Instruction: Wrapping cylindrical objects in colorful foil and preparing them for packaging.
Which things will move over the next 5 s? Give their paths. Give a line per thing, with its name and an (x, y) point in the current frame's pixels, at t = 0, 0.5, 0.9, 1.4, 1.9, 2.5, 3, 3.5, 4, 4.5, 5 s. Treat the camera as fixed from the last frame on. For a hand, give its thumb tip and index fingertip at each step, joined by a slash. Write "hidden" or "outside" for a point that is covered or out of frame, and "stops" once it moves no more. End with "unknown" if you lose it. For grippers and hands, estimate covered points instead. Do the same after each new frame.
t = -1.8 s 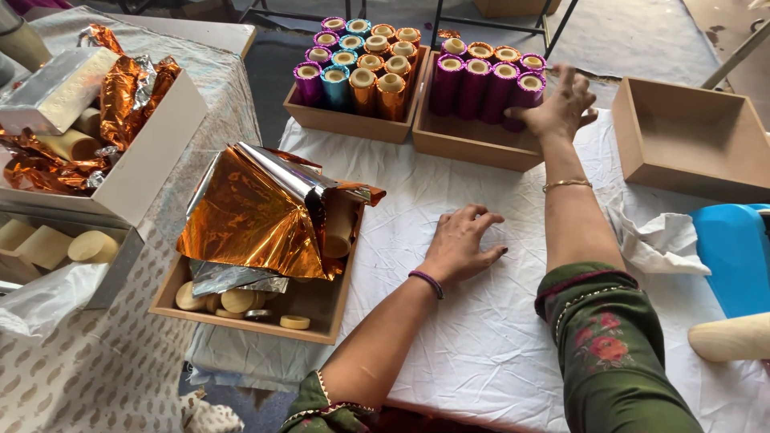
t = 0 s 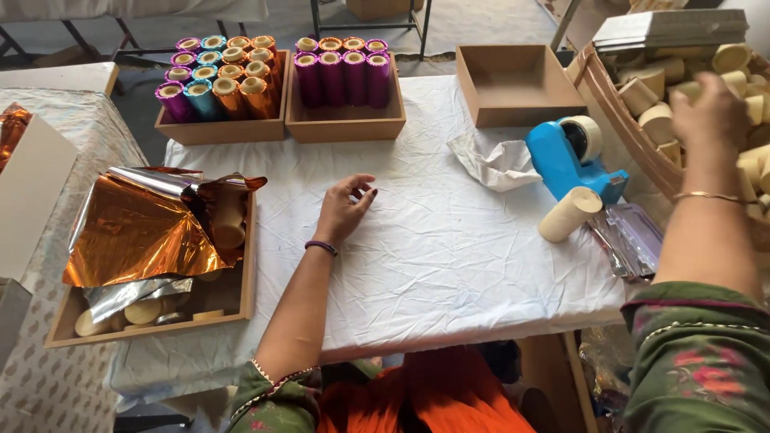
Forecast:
cream cylindrical tube: hidden hidden hidden (540, 102) (398, 203) (422, 184) (414, 166) (401, 164) (394, 167) (402, 166) (411, 168)
crumpled white wiping cloth: (496, 164) (496, 164) (496, 164) (496, 164) (496, 164) (444, 154) (423, 135) (405, 142) (402, 153) (407, 144) (413, 147)
left hand: (374, 190)/(372, 178) (381, 199)/(376, 190) (380, 198)/(375, 189) (381, 195)/(375, 189) (374, 184)/(375, 177) (420, 157)/(406, 160) (396, 138)/(387, 136) (380, 125)/(373, 127) (367, 117)/(355, 118) (387, 127)/(380, 131) (402, 128)/(396, 139)

